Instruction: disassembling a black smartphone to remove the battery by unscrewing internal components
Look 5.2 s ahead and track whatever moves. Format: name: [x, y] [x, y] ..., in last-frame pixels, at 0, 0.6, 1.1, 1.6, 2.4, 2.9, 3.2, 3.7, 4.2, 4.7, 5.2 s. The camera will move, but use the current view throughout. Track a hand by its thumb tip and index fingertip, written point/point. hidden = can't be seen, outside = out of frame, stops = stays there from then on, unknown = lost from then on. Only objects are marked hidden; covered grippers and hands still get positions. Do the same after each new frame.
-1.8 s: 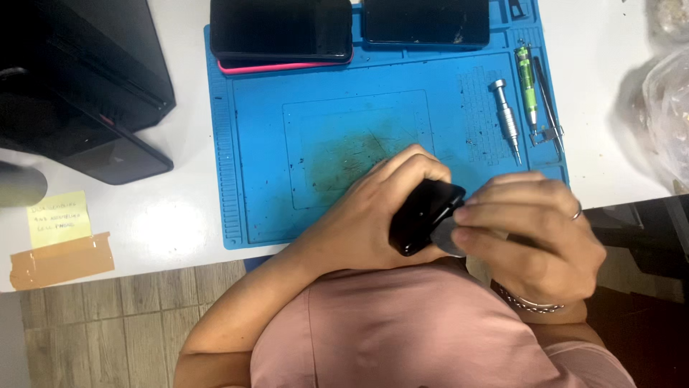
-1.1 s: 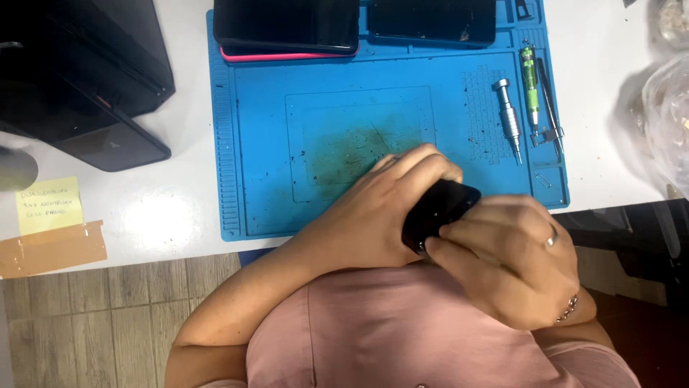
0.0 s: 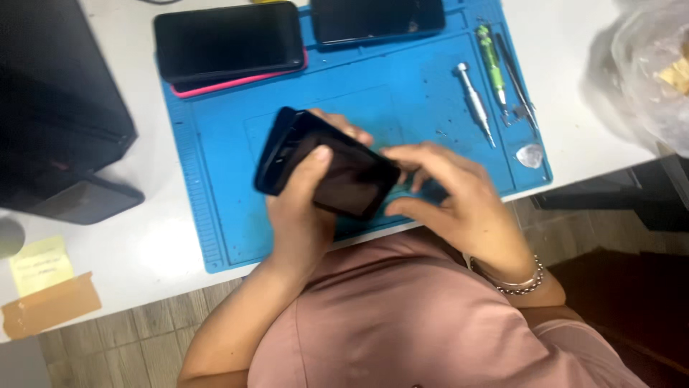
black smartphone: [339, 170] [383, 124] [416, 87] [348, 179] [365, 173] [381, 168] [378, 175] [380, 176] stops
black phone back cover: [282, 145] [246, 144] [254, 118] stops
green screwdriver: [494, 71] [494, 71] [494, 71] [494, 71] [494, 71] [494, 71] [494, 71] [525, 40] [349, 116] [336, 119] [322, 134]
left hand: [326, 150]/[330, 126] [216, 149]/[72, 120] [271, 148]/[271, 129] [388, 220]/[359, 126] [346, 172]/[394, 179] [362, 214]/[376, 136] [378, 213]/[367, 146] [352, 223]/[344, 152] [357, 226]/[310, 130] [358, 225]/[300, 126] [359, 222]/[301, 127]
right hand: [385, 210]/[381, 157] [435, 146]/[431, 135] [466, 130]/[454, 112] [411, 201]/[412, 186] [404, 200]/[431, 152] [425, 165]/[445, 126] [509, 86]/[521, 78] [511, 70]/[527, 38] [330, 148]/[358, 58] [323, 149]/[339, 75] [310, 164]/[317, 97]

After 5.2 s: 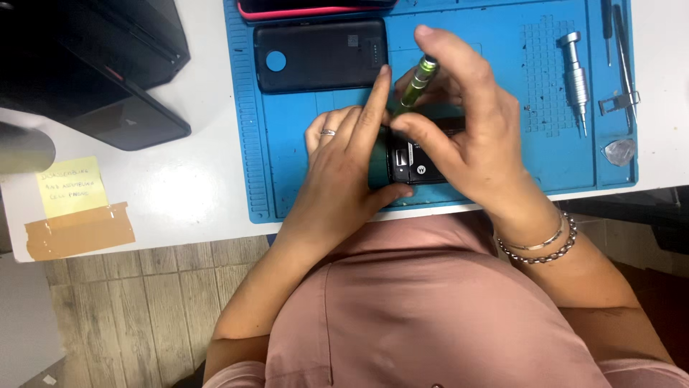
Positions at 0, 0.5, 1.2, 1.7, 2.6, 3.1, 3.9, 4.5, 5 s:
left hand: [416, 194]/[383, 75] [421, 195]/[383, 76] [418, 195]/[379, 73] [419, 197]/[375, 71] [418, 196]/[369, 68] [287, 114]/[105, 101] [188, 84]/outside [353, 137]/[299, 58] [351, 152]/[370, 117]
right hand: [392, 120]/[426, 37] [414, 95]/[415, 41] [391, 100]/[412, 39] [396, 99]/[409, 42] [402, 96]/[410, 32] [392, 103]/[418, 30] [392, 104]/[419, 31] [389, 112]/[409, 38] [411, 97]/[412, 31]

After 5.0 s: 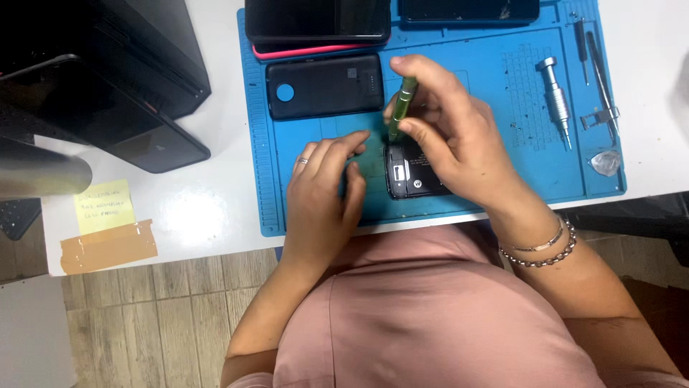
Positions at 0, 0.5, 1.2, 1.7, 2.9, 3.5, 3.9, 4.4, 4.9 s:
left hand: [352, 169]/[367, 138] [358, 169]/[371, 143] [365, 168]/[376, 146] stops
right hand: [400, 120]/[398, 66] [387, 135]/[397, 68] [402, 127]/[391, 69] [380, 132]/[392, 66] [385, 126]/[388, 62] [384, 136]/[389, 65] [378, 137]/[385, 67] [392, 125]/[386, 66] [390, 131]/[387, 67]

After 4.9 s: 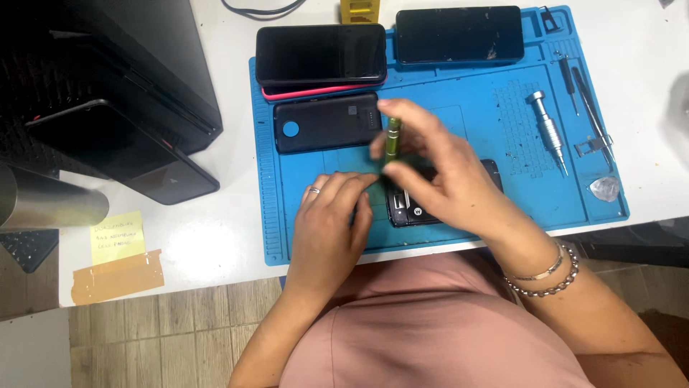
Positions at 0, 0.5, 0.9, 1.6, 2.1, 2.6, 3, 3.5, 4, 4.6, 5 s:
green screwdriver: [392, 142] [403, 132] [405, 131] [417, 123] [485, 151] [479, 157] [476, 157] [451, 148] [433, 146] stops
left hand: [365, 195]/[376, 180] [365, 196]/[377, 180] [369, 192]/[369, 173] [374, 192]/[376, 165] [322, 189]/[307, 149] [204, 170]/[86, 151] [218, 171]/[110, 149] [422, 227]/[393, 144] [412, 231]/[388, 145] stops
right hand: [387, 165]/[381, 108] [401, 149]/[404, 90] [397, 150]/[414, 94] [407, 136]/[436, 93] [473, 160]/[532, 117] [464, 170]/[519, 128] [464, 168]/[514, 127] [439, 165]/[479, 109] [425, 160]/[459, 109] stops

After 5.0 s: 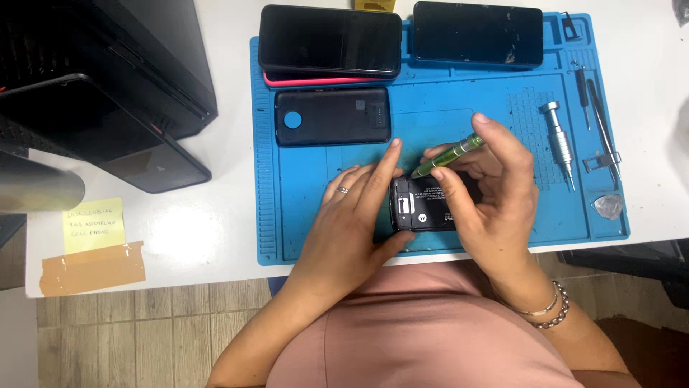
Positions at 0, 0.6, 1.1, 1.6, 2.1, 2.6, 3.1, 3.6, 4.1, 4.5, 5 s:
green screwdriver: [447, 156] [433, 158] [427, 154] [424, 153] [419, 154] [417, 160] [415, 165] [415, 167] [415, 170] [424, 162] [427, 158]
left hand: [413, 238]/[395, 145] [414, 236]/[395, 148] [410, 238]/[393, 148] [412, 241]/[395, 147] [418, 242]/[374, 140] [241, 202]/[144, 178] [235, 178]/[122, 148] [285, 220]/[182, 171] [306, 211]/[205, 160] [357, 207]/[351, 159] [364, 209]/[373, 178]
right hand: [437, 170]/[479, 122] [417, 169]/[455, 134] [411, 168]/[439, 121] [411, 170]/[432, 121] [414, 170]/[427, 118] [403, 179]/[425, 125] [403, 182]/[422, 130] [403, 183]/[423, 130] [400, 186]/[426, 135] [421, 176]/[436, 113] [404, 183]/[435, 118]

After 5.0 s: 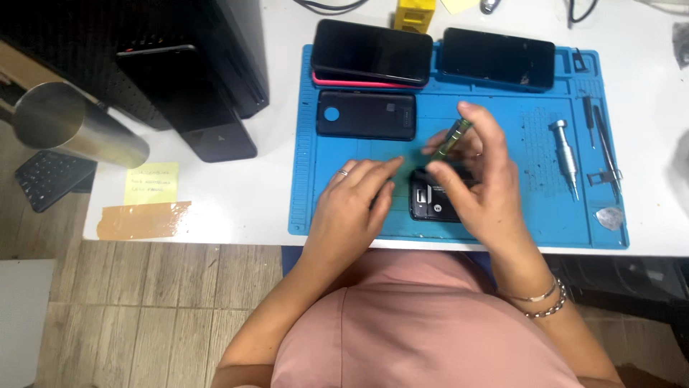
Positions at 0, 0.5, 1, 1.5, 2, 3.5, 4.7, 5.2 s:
left hand: [391, 184]/[402, 159] [400, 176]/[417, 145] [403, 180]/[426, 142] [400, 182]/[420, 135] [406, 187]/[424, 143] [428, 199]/[424, 169] [357, 174]/[339, 171] [343, 130]/[323, 144]
right hand: [428, 164]/[460, 107] [440, 160]/[462, 103] [446, 156]/[467, 102] [435, 159]/[459, 103] [452, 157]/[480, 103] [452, 156]/[493, 99] [444, 159]/[479, 104] [444, 159]/[478, 106]

